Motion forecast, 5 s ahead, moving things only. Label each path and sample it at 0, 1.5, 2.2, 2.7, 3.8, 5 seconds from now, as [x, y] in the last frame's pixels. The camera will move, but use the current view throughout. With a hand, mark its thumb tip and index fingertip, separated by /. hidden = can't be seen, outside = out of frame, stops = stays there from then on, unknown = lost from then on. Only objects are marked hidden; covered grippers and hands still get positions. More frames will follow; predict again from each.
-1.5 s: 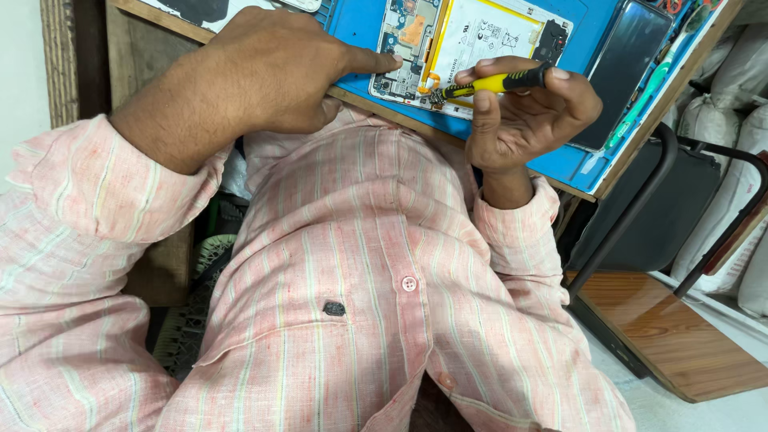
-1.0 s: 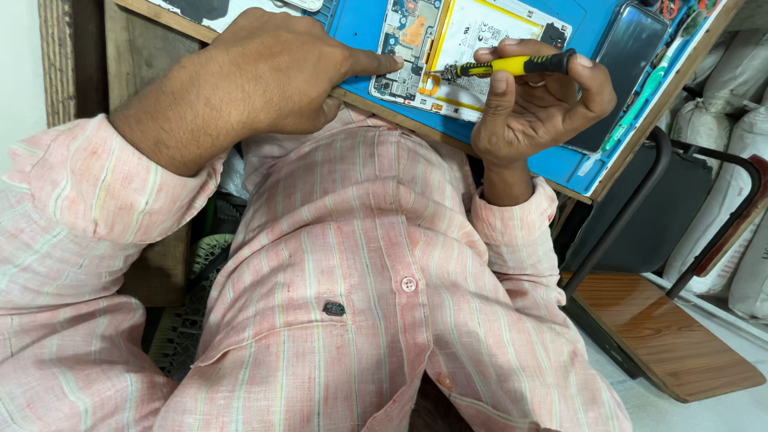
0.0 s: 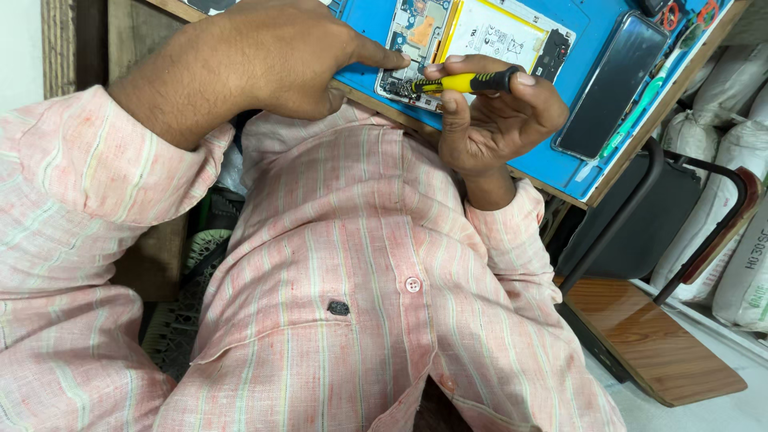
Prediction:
yellow and black precision screwdriver: [458, 83] [429, 93] [430, 77] [428, 95] [422, 101] [438, 83]
left hand: [331, 98]/[399, 62] [342, 98]/[399, 60] [331, 96]/[407, 58] [348, 101]/[403, 59] [342, 102]/[398, 57] [347, 91]/[408, 59]
right hand: [444, 99]/[515, 82] [390, 119]/[474, 89] [414, 95]/[472, 65] [407, 116]/[461, 92] [394, 127]/[451, 96] [403, 118]/[477, 74]

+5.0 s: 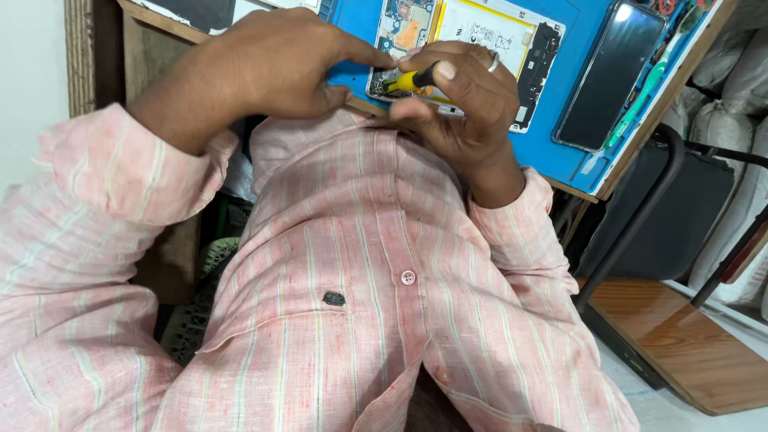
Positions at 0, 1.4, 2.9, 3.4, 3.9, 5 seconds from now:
yellow and black precision screwdriver: [412, 80] [443, 61] [400, 67] [386, 73] [377, 93] [387, 60]
left hand: [336, 97]/[393, 63] [369, 77]/[388, 27] [331, 101]/[376, 48] [327, 106]/[376, 45] [336, 115]/[383, 45] [327, 107]/[381, 47]
right hand: [385, 118]/[442, 69] [422, 80]/[501, 51] [396, 79]/[428, 53] [385, 106]/[411, 80] [378, 100]/[395, 97] [381, 83]/[408, 49]

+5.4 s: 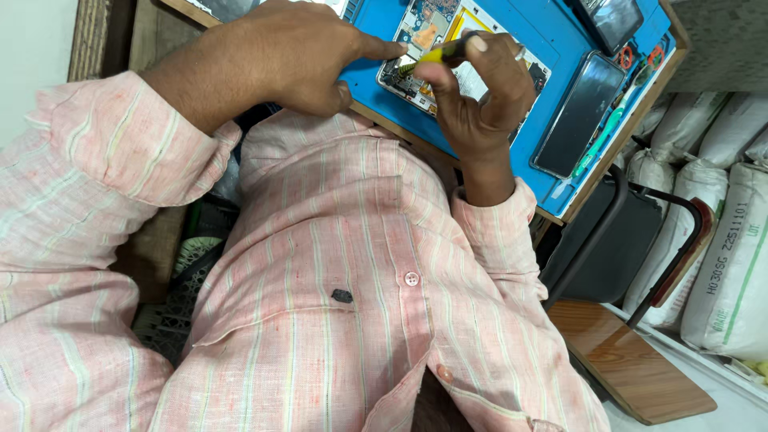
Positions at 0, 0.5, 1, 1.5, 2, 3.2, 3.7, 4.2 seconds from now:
yellow and black precision screwdriver: [436, 56] [427, 69] [428, 66] [425, 62] [433, 57] [519, 63] [508, 74] [448, 42]
left hand: [334, 97]/[400, 52] [339, 94]/[399, 50] [341, 94]/[393, 46] [340, 96]/[398, 49] [343, 95]/[398, 45] [350, 87]/[358, 51] [331, 52]/[331, 28] [345, 33]/[337, 13]
right hand: [412, 72]/[470, 39] [412, 82]/[463, 61] [401, 86]/[472, 49] [404, 78]/[456, 53] [409, 73]/[464, 47] [520, 71]/[581, 52] [512, 79]/[574, 69] [436, 49]/[499, 39]

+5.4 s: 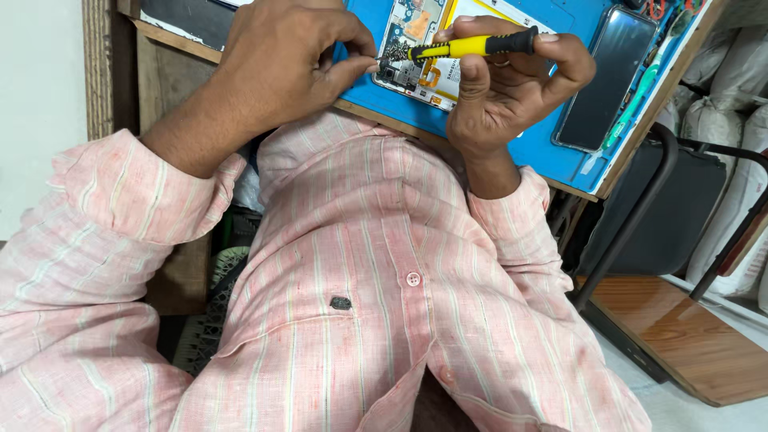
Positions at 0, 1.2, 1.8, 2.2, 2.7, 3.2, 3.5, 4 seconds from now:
yellow and black precision screwdriver: [466, 47] [473, 43] [474, 44] [468, 47] [482, 57] [505, 81] [501, 79] [500, 77]
left hand: [363, 69]/[355, 59] [365, 68]/[363, 48] [367, 67]/[366, 52] [373, 68]/[365, 54] [381, 76]/[383, 47] [388, 104]/[396, 68] [387, 115]/[397, 67] [384, 120]/[402, 69]
right hand: [467, 65]/[537, 42] [478, 60]/[547, 40] [475, 62]/[546, 42] [472, 67]/[541, 48] [483, 78]/[548, 61] [505, 94]/[557, 89] [496, 90]/[550, 85] [496, 92]/[549, 85]

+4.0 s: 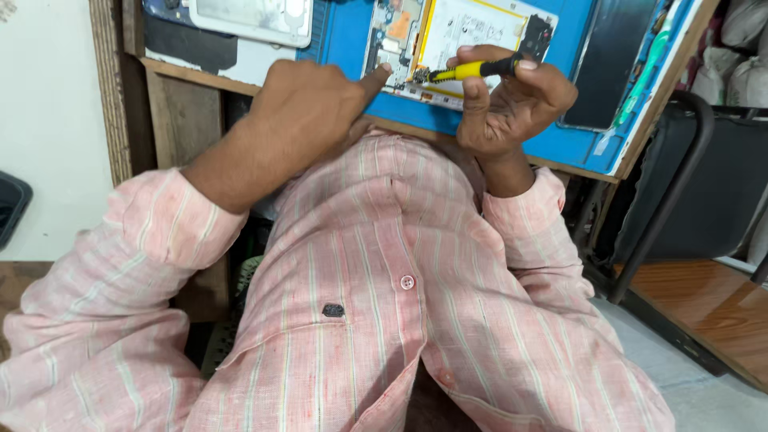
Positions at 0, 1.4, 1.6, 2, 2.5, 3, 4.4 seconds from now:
yellow and black precision screwdriver: [469, 70] [457, 78] [439, 83] [438, 72] [416, 73] [422, 78] [429, 72]
left hand: [369, 123]/[381, 71] [349, 125]/[369, 58] [343, 130]/[370, 59] [367, 138]/[388, 72] [368, 137]/[389, 73] [321, 98]/[318, 7] [314, 88]/[301, 20]
right hand: [468, 85]/[519, 72] [452, 93]/[501, 76] [430, 102]/[479, 79] [412, 108]/[462, 64] [403, 104]/[435, 57] [418, 99]/[455, 67] [406, 90]/[467, 49]

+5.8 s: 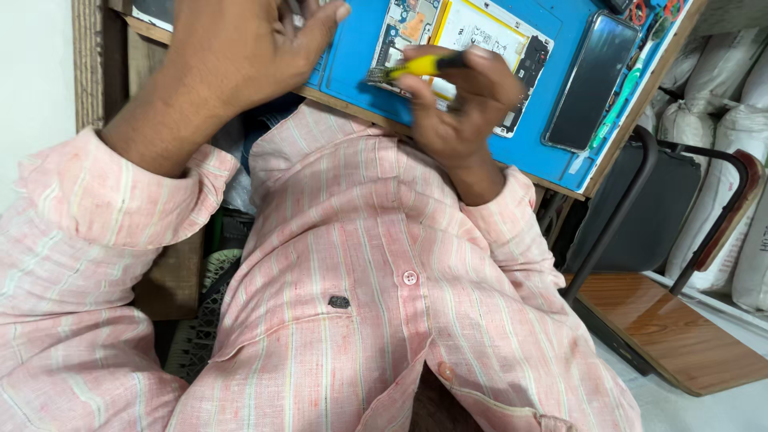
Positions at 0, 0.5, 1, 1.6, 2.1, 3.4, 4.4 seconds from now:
yellow and black precision screwdriver: [422, 66] [525, 73] [494, 92] [485, 100] [482, 100] [498, 19] [478, 3]
left hand: [329, 21]/[309, 12] [373, 90]/[368, 74] [395, 108]/[387, 88] [399, 106]/[394, 93] [398, 103]/[393, 95] [386, 114]/[400, 65] [382, 116]/[410, 44]
right hand: [401, 80]/[470, 54] [510, 86]/[586, 76] [481, 103]/[552, 93] [473, 109]/[541, 101] [469, 109]/[537, 100] [480, 33]/[545, 14] [438, 16]/outside

